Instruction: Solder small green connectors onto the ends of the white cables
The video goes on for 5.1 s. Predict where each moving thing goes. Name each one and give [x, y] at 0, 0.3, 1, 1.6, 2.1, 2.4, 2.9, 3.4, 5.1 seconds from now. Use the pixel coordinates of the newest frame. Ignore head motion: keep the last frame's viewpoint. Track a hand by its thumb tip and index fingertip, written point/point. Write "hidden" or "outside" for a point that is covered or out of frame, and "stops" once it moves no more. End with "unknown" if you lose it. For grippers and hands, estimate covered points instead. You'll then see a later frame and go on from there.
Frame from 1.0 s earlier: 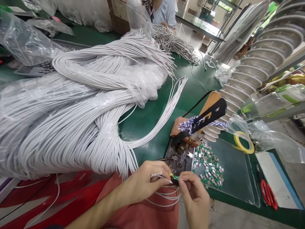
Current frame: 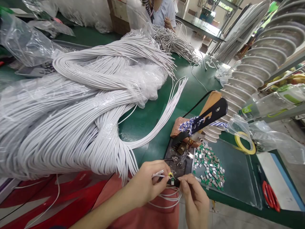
bunch of white cables: [167, 197] [166, 197] [166, 197] [163, 198] [164, 199] [164, 199] [166, 198] [165, 197] [162, 207]
small green connector: [173, 181] [174, 177] [176, 174] [173, 174] [174, 174] [172, 174] [173, 171] [175, 169] hidden
left hand: [165, 177]/[165, 184] [167, 173]/[168, 179] [170, 171]/[169, 177] [167, 171]/[164, 177] [169, 173]/[169, 181] [171, 176]/[169, 184] [169, 172]/[166, 184] [171, 168]/[168, 180] [180, 218]/[175, 227]
right hand: [183, 181]/[178, 183] [182, 178]/[179, 182] [180, 176]/[180, 180] [177, 177]/[177, 180] [177, 174]/[174, 176] [176, 176]/[175, 175] [183, 176]/[184, 182] [179, 174]/[179, 178] [172, 211]/[172, 202]

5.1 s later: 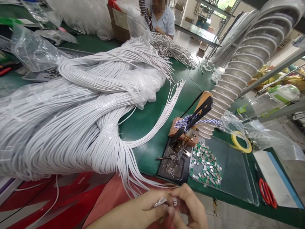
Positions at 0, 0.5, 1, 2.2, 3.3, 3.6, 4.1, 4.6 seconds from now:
bunch of white cables: [160, 201] [161, 203] [163, 193] stops
small green connector: hidden hidden hidden hidden [176, 182] [172, 180] [172, 174] [170, 175]
left hand: [177, 210]/[172, 220] [168, 212]/[173, 223] [169, 178]/[163, 187] [170, 187]/[173, 187] [170, 184]/[175, 185] [169, 179]/[170, 183] [167, 173]/[167, 182] [166, 173]/[163, 183]
right hand: [169, 205]/[169, 197] [163, 206]/[159, 207] [171, 183]/[169, 185] [202, 163]/[202, 163] [180, 181]/[182, 184] [176, 180]/[176, 178] [174, 178]/[173, 176] [172, 180]/[170, 177]

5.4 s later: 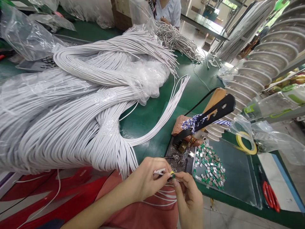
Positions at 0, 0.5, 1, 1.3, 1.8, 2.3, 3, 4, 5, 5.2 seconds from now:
small green connector: [173, 176] [175, 175] [176, 171] [177, 169] [174, 172] [175, 172] [175, 173] [175, 170] [173, 168] [171, 173]
left hand: [170, 174]/[168, 183] [170, 171]/[170, 179] [170, 167]/[169, 176] [172, 167]/[172, 177] [169, 167]/[168, 177] [171, 172]/[170, 179] [169, 168]/[165, 182] [170, 168]/[170, 176] [167, 166]/[165, 175] [167, 172]/[164, 181]
right hand: [175, 182]/[173, 177] [186, 175]/[182, 177] [181, 172]/[180, 177] [181, 172]/[181, 178] [184, 174]/[183, 177] [178, 173]/[175, 177] [175, 177]/[175, 171] [188, 177]/[182, 179] [180, 177]/[178, 179] [174, 178]/[173, 181]

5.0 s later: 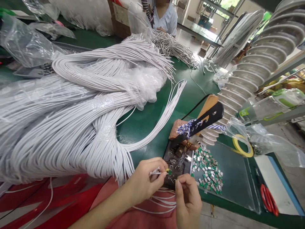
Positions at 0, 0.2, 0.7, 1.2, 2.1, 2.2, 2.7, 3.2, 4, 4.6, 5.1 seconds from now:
bunch of white cables: [163, 202] [161, 203] [164, 203] [161, 216] [160, 203] stops
small green connector: [170, 173] [168, 179] [192, 218] hidden hidden hidden hidden hidden hidden hidden hidden
left hand: [165, 172]/[162, 181] [164, 177]/[162, 187] [160, 190]/[161, 203] outside [165, 180]/[165, 187] [166, 180]/[166, 187] [167, 182]/[169, 184] [167, 185]/[168, 191] [167, 186]/[169, 190] [166, 182]/[166, 189] [165, 178]/[164, 186]
right hand: [178, 182]/[176, 184] [171, 184]/[170, 187] [195, 213]/[191, 213] unknown

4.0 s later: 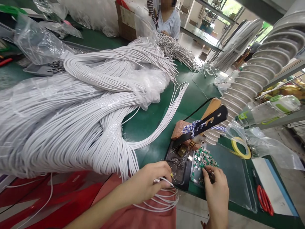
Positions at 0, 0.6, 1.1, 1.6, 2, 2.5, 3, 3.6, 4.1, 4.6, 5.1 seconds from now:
small green connector: hidden [174, 178] [172, 176] [172, 177] [174, 176] [176, 176] [175, 174] [174, 173] [174, 170] [175, 169] [176, 172]
left hand: [170, 182]/[171, 186] [169, 179]/[169, 186] [168, 175]/[167, 183] [166, 175]/[165, 182] [167, 173]/[168, 179] [170, 172]/[170, 179] [169, 171]/[168, 178] [171, 172]/[170, 178] [171, 172]/[168, 182] [171, 170]/[170, 180] [173, 170]/[171, 180]
right hand: [205, 168]/[205, 170] [177, 180]/[177, 182] [173, 180]/[174, 179] [184, 180]/[181, 182] [183, 178]/[182, 182] [182, 176]/[181, 180] [183, 176]/[181, 179] [177, 172]/[175, 173] [179, 176]/[182, 179] [180, 176]/[177, 178] [178, 177]/[177, 179]

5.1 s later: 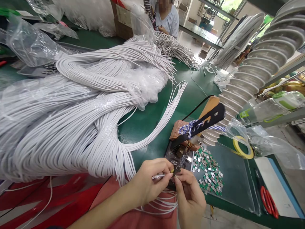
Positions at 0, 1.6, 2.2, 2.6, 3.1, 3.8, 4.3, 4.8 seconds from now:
bunch of white cables: [163, 203] [168, 209] [160, 202] stops
left hand: [170, 173]/[168, 184] [174, 216]/outside [168, 177]/[166, 184] [168, 182]/[170, 186] [170, 190]/[170, 193] [169, 183]/[165, 191] [170, 183]/[170, 188] [169, 184]/[171, 188]
right hand: [177, 180]/[175, 182] [177, 217]/[174, 210] [172, 185]/[169, 186] [171, 189]/[168, 191] [174, 192]/[171, 198] [173, 189]/[168, 191] [173, 189]/[168, 192] [201, 169]/[203, 170]

